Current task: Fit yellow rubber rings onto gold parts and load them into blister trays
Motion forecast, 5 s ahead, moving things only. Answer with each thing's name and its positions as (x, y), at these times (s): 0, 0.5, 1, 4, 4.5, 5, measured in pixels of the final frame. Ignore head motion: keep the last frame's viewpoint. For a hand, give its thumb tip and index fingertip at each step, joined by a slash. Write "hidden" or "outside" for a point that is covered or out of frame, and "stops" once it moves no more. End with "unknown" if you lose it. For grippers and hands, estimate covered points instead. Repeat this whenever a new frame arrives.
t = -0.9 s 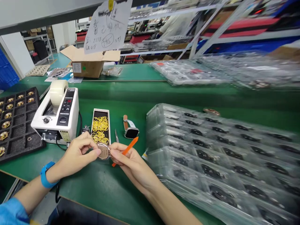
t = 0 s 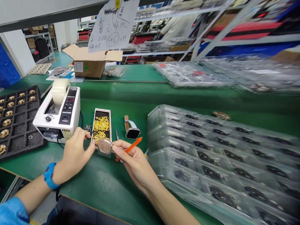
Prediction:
orange plastic stick: (129, 149) (122, 155) (126, 151) (148, 93) (150, 98) (147, 77)
gold watch case: (105, 146) (100, 156) (110, 147) (109, 99) stops
gold watch case: (32, 98) (32, 98) (32, 98) hidden (30, 97) (49, 110)
left hand: (93, 141)/(93, 143) (111, 162)/(113, 150) (104, 155)/(117, 148) unknown
right hand: (111, 146)/(110, 153) (108, 152)/(107, 157) (115, 143)/(115, 151) (146, 98)/(149, 96) (148, 100)/(150, 102) (146, 82)/(143, 90)

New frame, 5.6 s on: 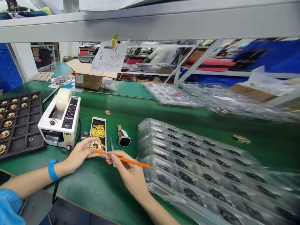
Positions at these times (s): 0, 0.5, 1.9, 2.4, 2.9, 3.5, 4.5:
orange plastic stick: (124, 159) (123, 186) (136, 158) (119, 175) (110, 164) (120, 152) (111, 154)
gold watch case: (97, 146) (94, 148) (94, 155) (95, 156) (99, 156) (95, 149) (94, 155)
left hand: (97, 149)/(99, 139) (100, 153)/(99, 143) (103, 159)/(101, 154) (104, 157)/(101, 153) (100, 165)/(108, 150) (100, 151)/(99, 146) (103, 157)/(98, 156)
right hand: (111, 155)/(105, 156) (109, 171)/(100, 167) (130, 152)/(119, 150) (112, 162)/(104, 159) (106, 156)/(102, 155) (109, 149)/(106, 153) (110, 154)/(103, 154)

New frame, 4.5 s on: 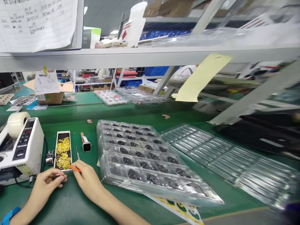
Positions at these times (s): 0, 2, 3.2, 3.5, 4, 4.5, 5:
orange plastic stick: (75, 169) hidden (70, 186) (72, 186) (73, 184) (79, 170) (78, 166)
gold watch case: (58, 178) (58, 171) (56, 174) (55, 175) (60, 175) (59, 170) (62, 172)
dark round watch back cover: (135, 174) hidden hidden hidden hidden (63, 166) (63, 171)
left hand: (65, 176)/(64, 177) (58, 168)/(63, 159) (58, 172)/(59, 179) (58, 173)/(61, 178) (62, 181)/(64, 163) (59, 173)/(62, 159) (62, 178)/(67, 160)

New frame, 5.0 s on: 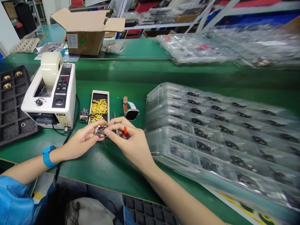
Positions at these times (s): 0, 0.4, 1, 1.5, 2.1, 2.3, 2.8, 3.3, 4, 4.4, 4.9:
orange plastic stick: (125, 131) (121, 132) (117, 132) (116, 131) (113, 143) (114, 142) (123, 156) (125, 140) (126, 144) stops
gold watch case: (101, 131) (100, 131) (100, 130) (98, 130) (101, 137) (98, 139) (98, 134) (105, 133) (104, 136) (105, 137) (101, 136)
left hand: (101, 137)/(107, 121) (102, 138)/(107, 122) (105, 135)/(106, 124) (104, 129)/(101, 125) (98, 137)/(103, 139) (96, 139)/(99, 141) (104, 130)/(97, 128) (112, 133)/(109, 126) (106, 135)/(109, 128) (107, 136)/(108, 130) (110, 133)/(104, 132)
right hand: (106, 130)/(105, 134) (105, 129)/(104, 133) (105, 129)/(104, 133) (103, 128)/(105, 126) (103, 137)/(100, 140) (100, 140)/(95, 138) (107, 141)/(100, 141) (112, 130)/(108, 129) (112, 134)/(107, 133) (109, 133)/(107, 132) (111, 132)/(108, 136)

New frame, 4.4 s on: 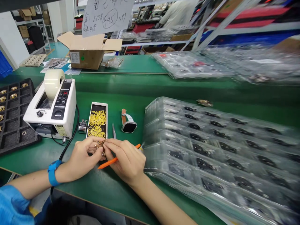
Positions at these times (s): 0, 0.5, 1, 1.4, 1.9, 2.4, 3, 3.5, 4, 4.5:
orange plastic stick: (119, 157) (120, 157) (118, 159) (121, 146) (125, 151) (127, 158) (125, 146) (120, 147) (119, 147) (117, 147)
gold watch case: (100, 149) (96, 148) (95, 147) (99, 139) (101, 142) (98, 144) (104, 141) (102, 143) (101, 143) (99, 143)
dark round watch back cover: hidden (96, 146) (96, 145) (99, 137) hidden hidden hidden hidden hidden hidden
left hand: (103, 148)/(104, 142) (105, 146)/(99, 144) (102, 149)/(97, 147) (103, 139)/(99, 144) (91, 154)/(99, 145) (43, 131)/(45, 134) (102, 145)/(97, 152) (99, 144)/(98, 150) (98, 143)/(97, 150) (95, 142)/(90, 148)
right hand: (105, 145)/(102, 145) (106, 145)/(104, 149) (104, 146)/(105, 158) (106, 138)/(110, 154) (104, 145)/(105, 151) (102, 150)/(104, 155) (113, 142)/(110, 148) (108, 143)/(108, 151) (107, 143)/(108, 151) (105, 145)/(107, 152)

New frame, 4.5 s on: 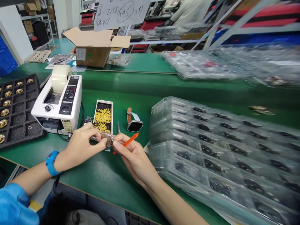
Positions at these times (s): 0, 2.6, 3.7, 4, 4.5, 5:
orange plastic stick: (126, 144) (179, 126) (133, 164) (128, 153) (129, 160) (137, 152)
gold watch case: (106, 139) (136, 88) stops
gold watch case: (19, 91) (88, 142) (97, 128) (101, 132) (100, 133) (98, 140)
left hand: (102, 138)/(97, 144) (67, 131)/(74, 126) (101, 128)/(100, 118) (105, 134)/(104, 123) (104, 134)/(104, 125) (110, 141)/(107, 135)
right hand: (114, 141)/(114, 148) (197, 98)/(143, 119) (115, 148)/(107, 144) (114, 143)/(107, 136) (115, 145)/(105, 141) (130, 143)/(117, 132)

